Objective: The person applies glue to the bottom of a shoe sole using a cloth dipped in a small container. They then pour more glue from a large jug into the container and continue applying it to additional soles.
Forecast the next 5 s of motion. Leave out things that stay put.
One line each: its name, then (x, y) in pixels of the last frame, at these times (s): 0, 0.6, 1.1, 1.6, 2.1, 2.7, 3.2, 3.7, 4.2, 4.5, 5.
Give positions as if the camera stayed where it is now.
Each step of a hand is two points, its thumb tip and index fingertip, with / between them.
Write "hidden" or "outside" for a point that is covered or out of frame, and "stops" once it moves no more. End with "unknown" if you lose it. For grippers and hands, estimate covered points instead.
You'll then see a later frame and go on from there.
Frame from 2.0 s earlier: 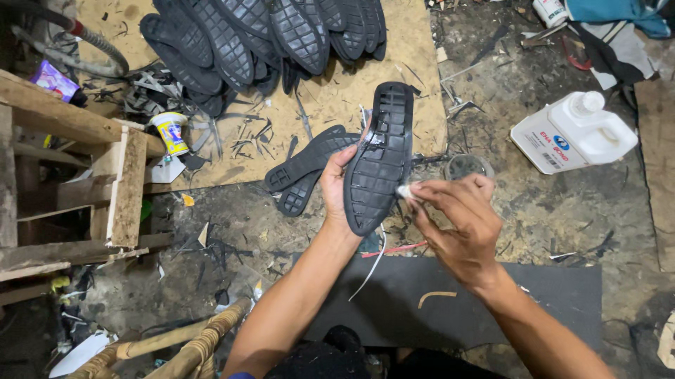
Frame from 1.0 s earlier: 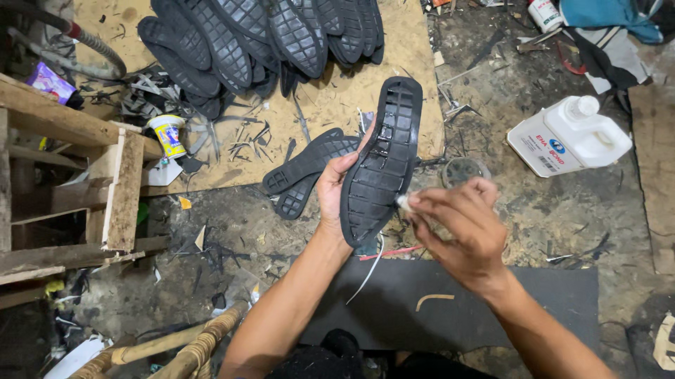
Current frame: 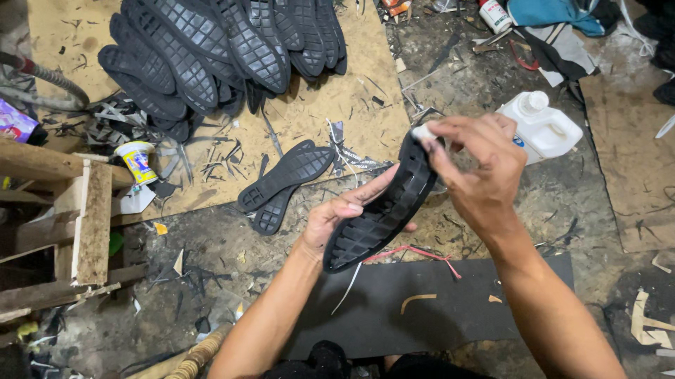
black rubber shoe sole: (388, 205) (360, 181) (365, 193) (223, 32) (254, 49) stops
black rubber shoe sole: (286, 177) (286, 177) (286, 177) (286, 177) (294, 172) (269, 107) (312, 158) (374, 190) (385, 193) (377, 190) (370, 183)
small white cloth wad: (424, 134) (346, 246) (382, 174) (419, 177) (465, 153) (444, 170) (443, 173) (426, 151) (397, 158) (381, 183) (367, 198)
left hand: (351, 210)/(403, 170) (339, 178)/(363, 138) (344, 180)/(371, 147) (183, 35)/(197, 27) (292, 185)/(280, 168) (196, 123)/(251, 86) (266, 151)/(320, 112) (356, 170)/(382, 159) (372, 178)/(383, 146) (366, 173)/(373, 144) (357, 164)/(366, 136)
right hand: (431, 145)/(434, 130) (360, 257)/(357, 250) (391, 185)/(389, 172) (425, 187)/(426, 165) (466, 162)/(472, 144) (451, 178)/(449, 163) (447, 181)/(445, 169) (437, 159)/(437, 145) (402, 166)/(402, 151) (387, 191)/(388, 175) (376, 209)/(371, 193)

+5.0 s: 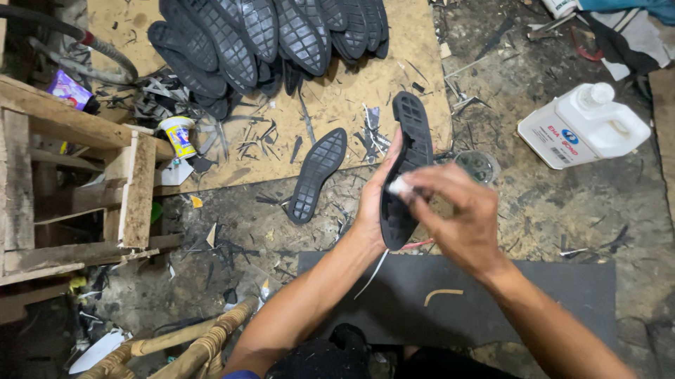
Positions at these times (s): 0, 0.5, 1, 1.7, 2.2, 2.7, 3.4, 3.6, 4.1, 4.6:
black rubber shoe sole: (406, 171) (386, 158) (374, 156) (375, 156) (362, 175) (388, 186) (407, 209) (413, 215) (416, 213) (410, 204)
small white cloth wad: (400, 186) (381, 223) (384, 216) (400, 197) (488, 143) (478, 165) (428, 174) (453, 142) (466, 129) (475, 135)
left hand: (392, 152)/(402, 123) (367, 129)/(392, 121) (351, 132)/(367, 110) (356, 134)/(389, 112) (347, 147)/(389, 135) (367, 170)/(402, 121) (390, 171)/(426, 141) (394, 174)/(432, 145) (392, 171)/(436, 147) (376, 164)/(423, 141)
right hand: (408, 198)/(405, 182) (392, 229)/(387, 214) (391, 228)/(390, 214) (406, 209)/(406, 198) (490, 153)/(492, 138) (478, 169)/(479, 156) (436, 186)/(437, 170) (463, 153)/(465, 140) (476, 145)/(478, 129) (484, 148)/(489, 131)

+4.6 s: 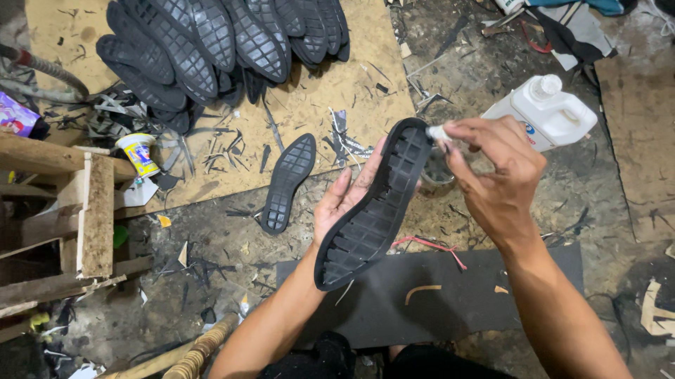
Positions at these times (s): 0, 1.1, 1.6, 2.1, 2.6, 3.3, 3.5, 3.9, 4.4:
black rubber shoe sole: (378, 208) (372, 194) (358, 179) (352, 172) (347, 161) (362, 166) (363, 170) (373, 186) (368, 185)
small white cloth wad: (438, 133) (417, 148) (387, 190) (384, 189) (364, 216) (340, 238) (362, 198) (388, 174) (366, 203)
left hand: (345, 168)/(390, 141) (338, 181)/(374, 137) (322, 174)/(357, 121) (315, 167)/(348, 118) (312, 160)/(338, 112) (331, 160)/(351, 115) (335, 163)/(356, 117) (344, 180)/(377, 132) (343, 180)/(373, 134)
right hand: (448, 144)/(450, 128) (423, 157)/(422, 140) (399, 199)/(396, 184) (393, 201)/(390, 188) (370, 232)/(368, 216) (354, 247)/(352, 233) (363, 220)/(364, 205) (398, 181)/(398, 166) (378, 219)/(375, 203)

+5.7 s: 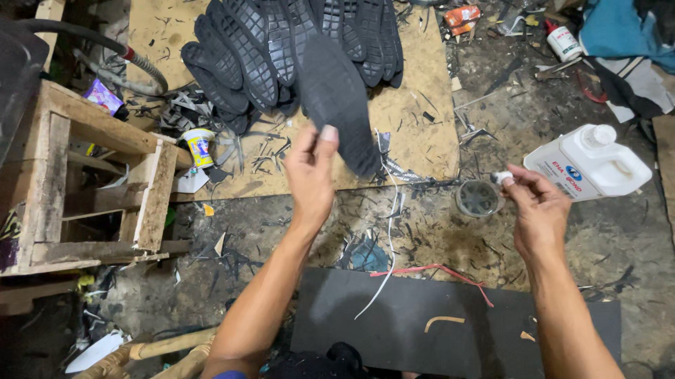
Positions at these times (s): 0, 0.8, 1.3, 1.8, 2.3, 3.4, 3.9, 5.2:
black rubber shoe sole: (337, 105) (376, 191) (414, 209) (419, 209) (412, 201) (396, 185) (384, 178) (397, 222)
small white cloth wad: (503, 178) (478, 199) (457, 180) (430, 196) (399, 222) (379, 257) (393, 237) (482, 182)
left hand: (329, 145)/(335, 138) (353, 181)/(387, 144) (401, 199)/(423, 165) (406, 195)/(423, 164) (398, 187)/(412, 158) (378, 169)/(398, 151) (359, 163)/(377, 136) (395, 185)/(418, 161)
right hand: (508, 181)/(512, 168) (479, 205)/(479, 194) (468, 189)/(470, 174) (436, 207)/(438, 190) (407, 238)/(408, 224) (389, 267)/(389, 253) (400, 250)/(401, 237) (488, 192)/(491, 181)

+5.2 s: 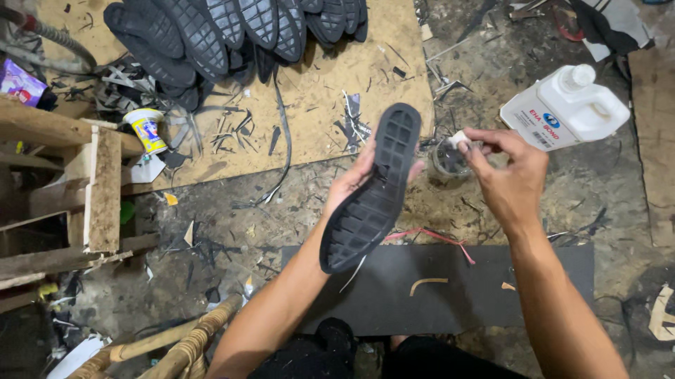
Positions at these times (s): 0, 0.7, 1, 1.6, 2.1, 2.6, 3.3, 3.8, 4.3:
black rubber shoe sole: (374, 192) (391, 212) (392, 211) (392, 209) (387, 202) (381, 198) (379, 182) (369, 171) (367, 167)
small white cloth wad: (459, 139) (423, 153) (420, 158) (451, 124) (449, 129) (432, 144) (426, 143) (405, 168) (408, 151)
left hand: (368, 152)/(391, 123) (397, 173)/(414, 134) (398, 172)/(416, 134) (396, 176)/(415, 134) (381, 171)/(400, 129) (377, 168)/(394, 128) (348, 172)/(387, 133) (341, 154)/(382, 133) (341, 150)/(384, 146)
right hand: (466, 150)/(468, 137) (431, 162)/(435, 148) (431, 165)/(433, 154) (463, 136)/(465, 123) (459, 141)/(457, 128) (441, 157)/(440, 146) (433, 151)/(436, 136) (416, 184)/(415, 167) (419, 167)/(420, 152)

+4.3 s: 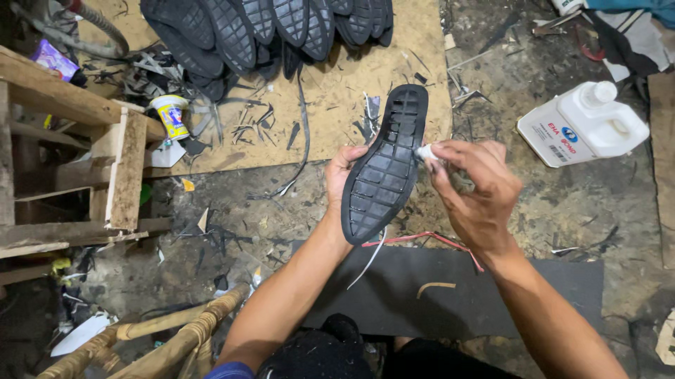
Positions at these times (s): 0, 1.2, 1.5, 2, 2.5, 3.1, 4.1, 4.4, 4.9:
black rubber shoe sole: (384, 166) (400, 170) (398, 170) (405, 186) (382, 164) (367, 150) outside stops
small white cloth wad: (426, 153) (370, 209) (401, 186) (454, 126) (375, 224) (374, 215) (517, 210) (665, 118) (626, 72)
left hand: (359, 149)/(402, 147) (383, 149)/(407, 123) (378, 151)/(410, 122) (386, 177)/(430, 141) (364, 154)/(389, 118) (346, 146)/(356, 105) (378, 195)/(411, 169) (412, 223)/(444, 193) (447, 200)/(470, 181)
right hand: (436, 170)/(439, 155) (381, 229)/(381, 215) (409, 202)/(408, 190) (463, 140)/(467, 126) (386, 235)/(390, 226) (374, 255)/(373, 238) (518, 218)/(529, 202) (660, 125)/(670, 122) (629, 64)/(643, 60)

